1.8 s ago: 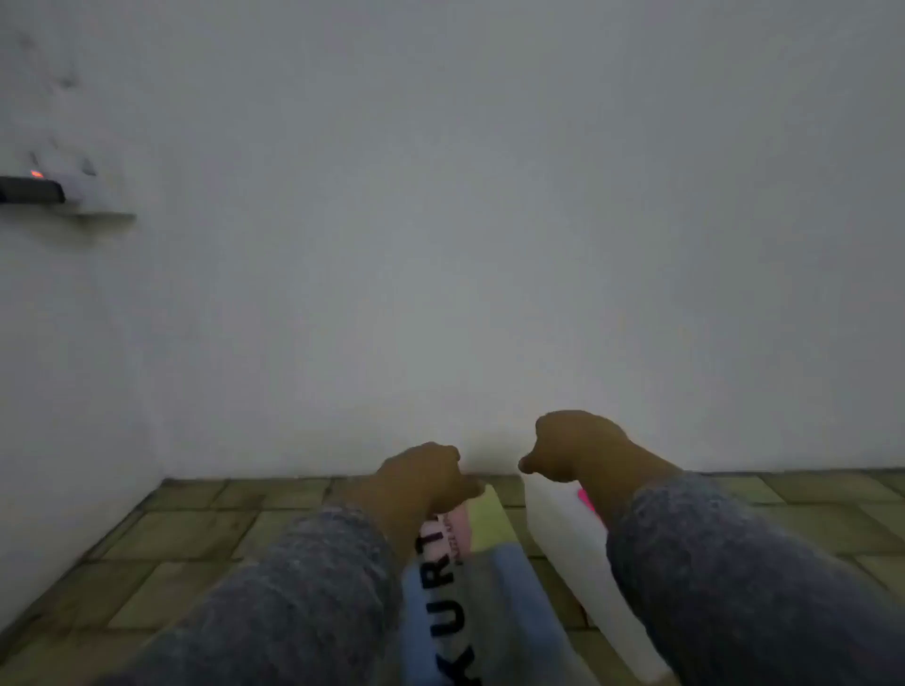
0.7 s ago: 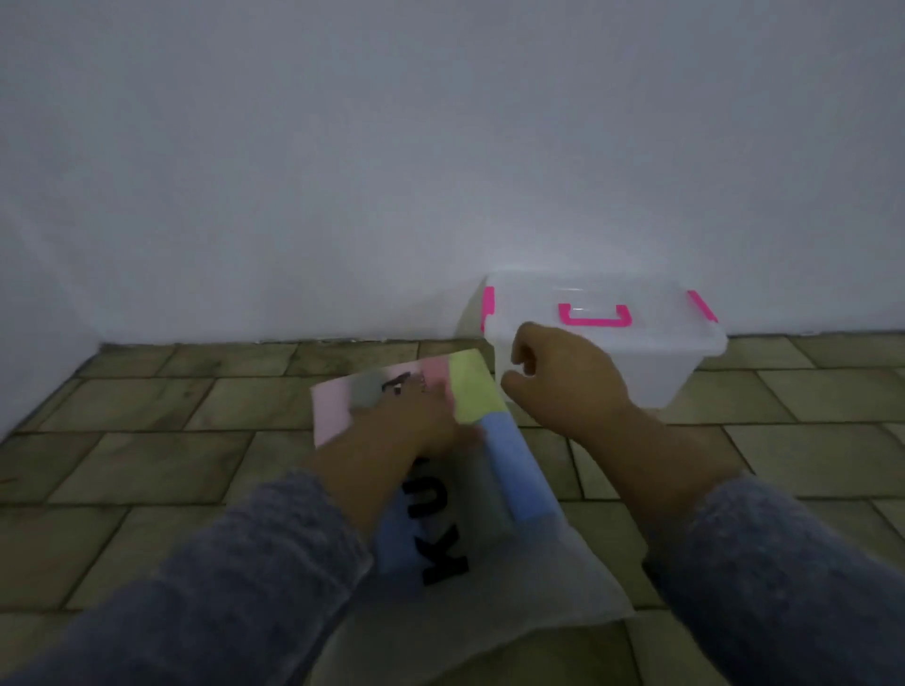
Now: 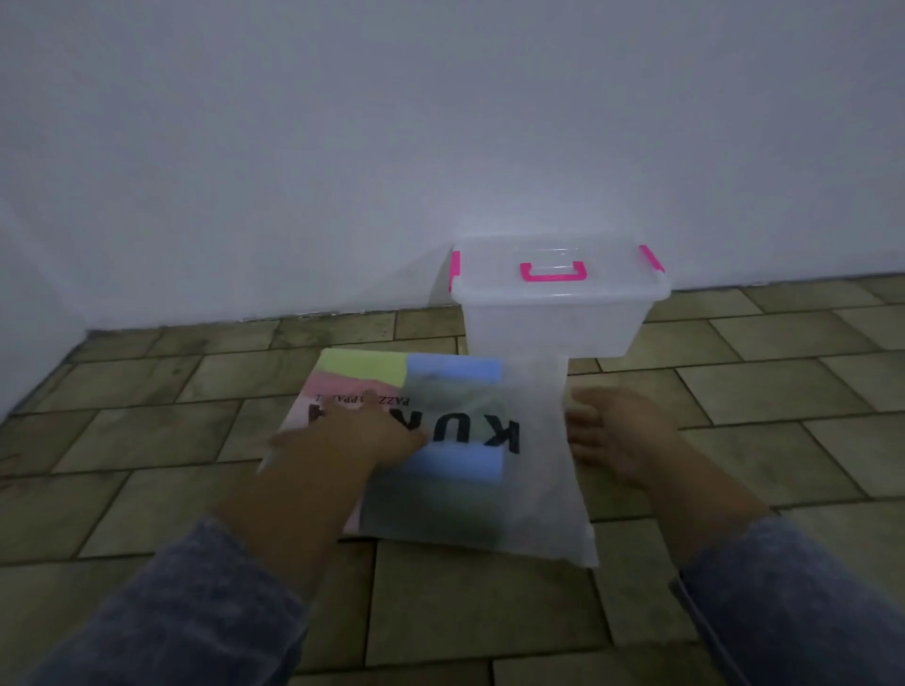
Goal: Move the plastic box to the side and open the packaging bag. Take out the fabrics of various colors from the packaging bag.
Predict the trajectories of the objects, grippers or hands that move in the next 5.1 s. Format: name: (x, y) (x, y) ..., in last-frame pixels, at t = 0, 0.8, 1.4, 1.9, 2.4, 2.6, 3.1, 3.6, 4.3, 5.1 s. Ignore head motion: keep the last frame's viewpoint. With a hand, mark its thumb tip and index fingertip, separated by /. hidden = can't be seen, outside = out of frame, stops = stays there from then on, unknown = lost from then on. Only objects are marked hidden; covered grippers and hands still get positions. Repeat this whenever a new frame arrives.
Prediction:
KURTA packaging bag: (438, 446) (426, 447) (421, 439) (423, 453) (433, 442) (413, 441) (403, 448) (385, 446) (389, 442) (424, 444)
dark green fabric roll: (452, 393) (452, 393) (452, 393) (452, 393) (452, 393) (452, 393) (452, 393) (488, 404) (488, 392) (550, 372)
left hand: (429, 426)/(378, 389) (591, 571)/(574, 523) (551, 519)/(542, 515) (547, 394)/(533, 410) (458, 384)/(463, 388) (448, 383)/(451, 382) (437, 439)/(467, 388) (464, 437)/(462, 386) (465, 437)/(450, 375) (495, 400)/(470, 337)
right hand: (570, 395)/(563, 401) (583, 523)/(589, 547) (565, 375)/(573, 384) (568, 451)/(546, 436) (581, 495)/(575, 474) (495, 487)/(499, 448) (526, 475)/(518, 443) (490, 414)/(497, 420) (480, 404)/(488, 403) (572, 410)/(604, 407)

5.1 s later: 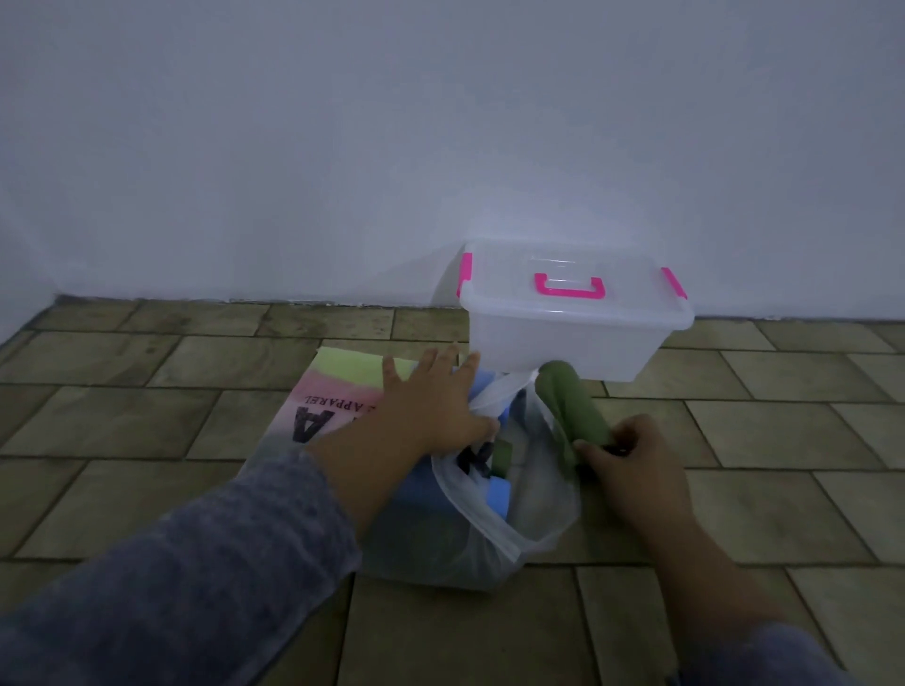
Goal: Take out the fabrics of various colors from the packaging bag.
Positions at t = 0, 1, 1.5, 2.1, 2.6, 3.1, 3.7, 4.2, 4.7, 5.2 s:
KURTA packaging bag: (417, 464) (390, 470) (396, 474) (399, 471) (388, 472) (389, 471) (389, 474) (378, 474) (380, 474) (387, 475)
dark green fabric roll: (573, 410) (543, 395) (543, 395) (543, 395) (543, 395) (543, 395) (543, 395) (543, 395) (543, 395) hidden
blue fabric roll: (485, 388) (469, 400) (545, 420) (597, 405) (606, 407) (606, 407) (606, 407) (606, 407) hidden hidden
dark green fabric roll: (495, 457) (495, 457) (495, 457) (495, 457) (496, 457) (538, 460) (586, 403) (533, 452) stops
blue fabric roll: (460, 494) (460, 494) (460, 494) (460, 494) (460, 494) (460, 494) (460, 494) (492, 523) (526, 524) (606, 426)
left hand: (496, 420)/(475, 348) (454, 420)/(441, 367) (451, 422)/(442, 370) (472, 459)/(468, 378) (462, 502)/(447, 401) (462, 496)/(443, 400) (463, 505)/(444, 401) (457, 525)/(444, 406) stops
right hand: (578, 440)/(613, 439) (480, 425)/(492, 403) (576, 421)/(573, 402) (582, 424)/(603, 394) (472, 467)/(490, 458) (565, 447)/(563, 434) (632, 429)/(635, 416) (484, 513)/(484, 461) (547, 474)/(553, 459) (607, 426)/(633, 411)

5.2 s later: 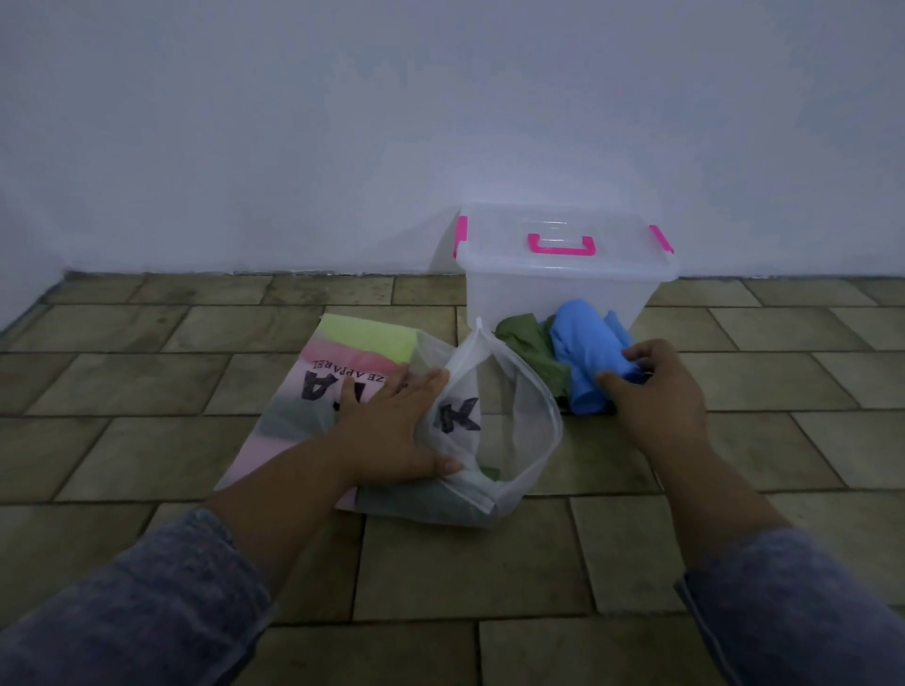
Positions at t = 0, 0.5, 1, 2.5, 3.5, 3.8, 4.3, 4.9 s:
KURTA packaging bag: (393, 420) (401, 410) (390, 414) (407, 415) (408, 439) (409, 425) (435, 374) (381, 399)
blue fabric roll: (591, 354) (614, 372) stops
dark green fabric roll: (424, 499) (424, 499) (424, 499) (547, 339) (562, 349) stops
left hand: (459, 461)/(445, 362) (465, 465)/(449, 361) (472, 471)/(439, 366) (475, 459)/(432, 370) (311, 369)/(307, 374) (313, 320)/(323, 330) (375, 172)/(377, 190) (441, 312)/(417, 249)
right hand: (598, 371)/(621, 356) (518, 468)/(503, 456) (507, 459)/(496, 416) (553, 382)/(567, 351) (500, 518)/(551, 416) (497, 519)/(548, 415) (499, 516)/(545, 418) (499, 523)/(548, 425)

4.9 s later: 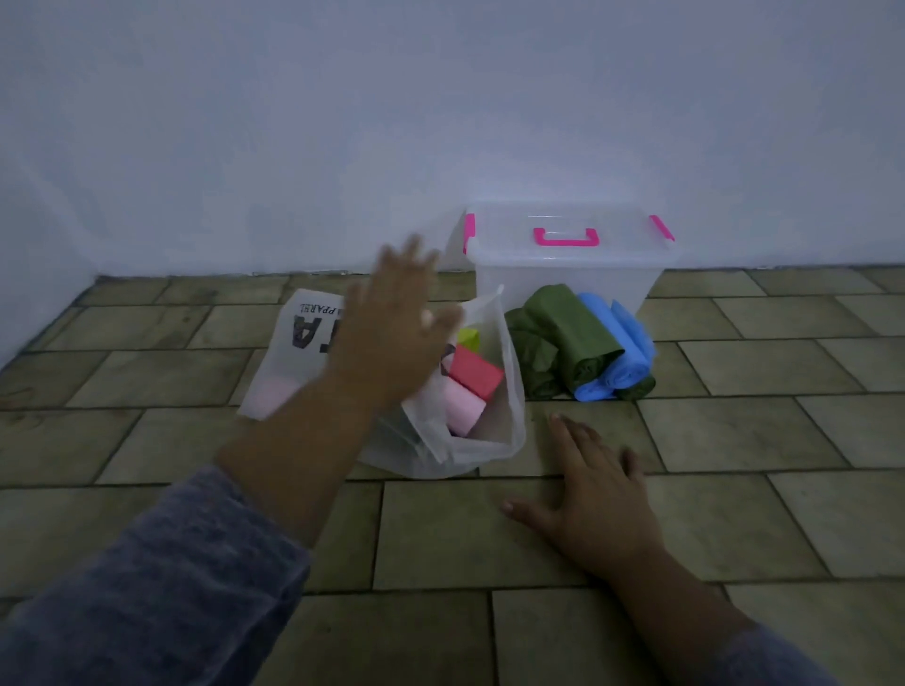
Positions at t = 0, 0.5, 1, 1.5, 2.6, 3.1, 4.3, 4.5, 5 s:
KURTA packaging bag: (396, 382) (380, 381) (379, 393) (383, 393) (379, 393) (387, 400) (406, 429) (421, 427) (417, 373)
red fabric roll: (474, 373) (474, 373) (481, 387) (636, 292) (594, 313) stops
pink fabric roll: (460, 406) (460, 406) (460, 406) (460, 406) (475, 391) (625, 436) (640, 444) stops
left hand: (451, 299)/(428, 241) (442, 422)/(412, 326) (452, 450)/(422, 343) (452, 439)/(417, 342) (442, 439)/(413, 343) (463, 451)/(427, 353) (331, 367)/(314, 382) (336, 333)/(328, 354) (317, 219)/(309, 239)
right hand: (509, 498)/(555, 409) (490, 419)/(505, 372) (469, 396)/(483, 396) (648, 311)/(651, 308) (492, 406)/(489, 376) (595, 470)/(650, 446) (504, 516)/(552, 431) (498, 517)/(550, 429) (492, 518)/(546, 441)

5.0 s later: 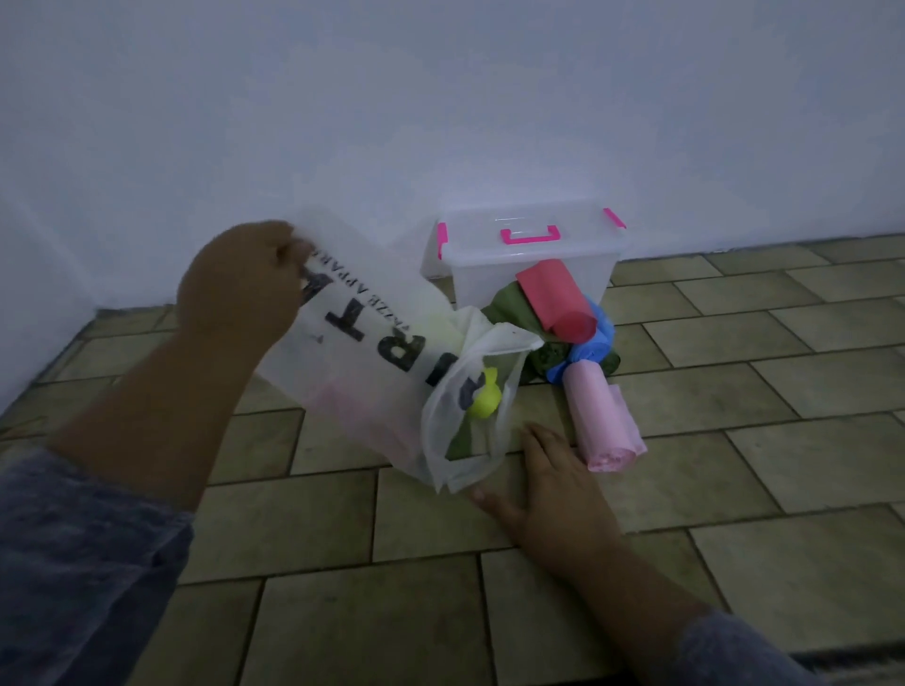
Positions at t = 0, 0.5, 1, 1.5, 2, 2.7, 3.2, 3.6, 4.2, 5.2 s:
KURTA packaging bag: (396, 361) (351, 388) (338, 401) (338, 399) (356, 403) (341, 405) (344, 405) (337, 407) (378, 371) (313, 370)
dark green fabric roll: (460, 431) (460, 431) (418, 389) (425, 377) (545, 377) (532, 433) (525, 464) stops
yellow-green fabric roll: (478, 389) (478, 389) (478, 389) (478, 389) (478, 389) (426, 367) (539, 383) (508, 388) (531, 383) (531, 383)
pink fabric roll: (368, 417) (368, 417) (368, 417) (368, 417) (368, 417) (368, 417) (368, 417) (368, 417) (368, 417) (388, 400)
left hand: (297, 233)/(291, 251) (421, 360)/(387, 291) (430, 447)/(369, 363) (428, 463)/(375, 367) (438, 469)/(383, 373) (443, 467)/(383, 368) (444, 462)/(380, 368) (440, 463)/(380, 370) (278, 304)/(279, 314) (414, 427)/(376, 364)
right hand: (474, 486)/(522, 418) (473, 487)/(514, 423) (432, 414)/(444, 395) (441, 410)/(455, 387) (566, 439)/(591, 421) (450, 395)/(453, 363) (592, 420)/(610, 376) (461, 465)/(483, 404) (474, 502)/(498, 443) (434, 394)/(416, 375)

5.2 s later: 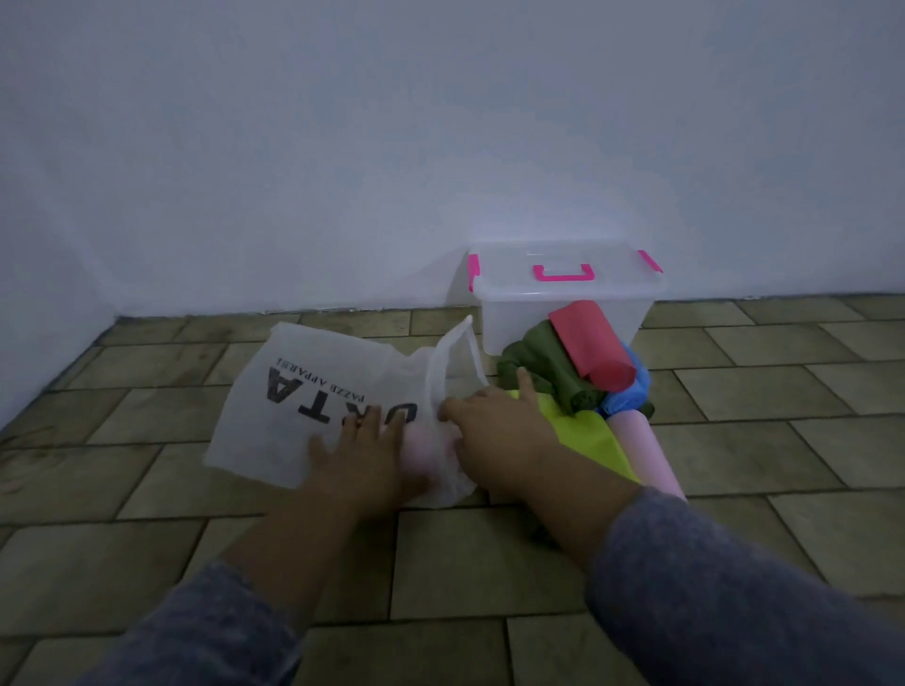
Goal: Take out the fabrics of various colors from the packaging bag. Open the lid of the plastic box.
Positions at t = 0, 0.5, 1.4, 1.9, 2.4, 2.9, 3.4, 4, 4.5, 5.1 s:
translucent plastic box: (530, 311) (530, 311) (530, 311) (530, 311) (530, 311) (529, 316) (528, 313) (532, 307) (535, 292) (538, 292)
box lid with pink handle: (563, 269) (563, 269) (563, 269) (563, 269) (563, 269) (563, 269) (563, 269) (571, 231) (725, 317) (711, 299)
KURTA packaging bag: (346, 410) (351, 397) (439, 301) stops
yellow-green fabric roll: (583, 438) (583, 438) (583, 438) (577, 462) (541, 457) stops
pink fabric roll: (421, 446) (426, 426) (473, 433) (486, 408) stops
left hand: (437, 468)/(400, 397) (427, 458)/(374, 398) (484, 423)/(457, 394) (540, 440)/(492, 407) (493, 251)/(466, 262) (462, 268)/(449, 289) (444, 253)/(416, 240) (492, 299)/(434, 251) (491, 299)/(443, 268) (492, 298)/(442, 269)
right hand: (463, 437)/(444, 413) (446, 434)/(453, 391) (594, 396)/(613, 385) (595, 462)/(621, 425) (647, 266)/(667, 267) (618, 255)/(629, 278) (622, 249)/(627, 248) (622, 251)/(623, 241) (676, 375)/(693, 373) (665, 371)/(682, 347)

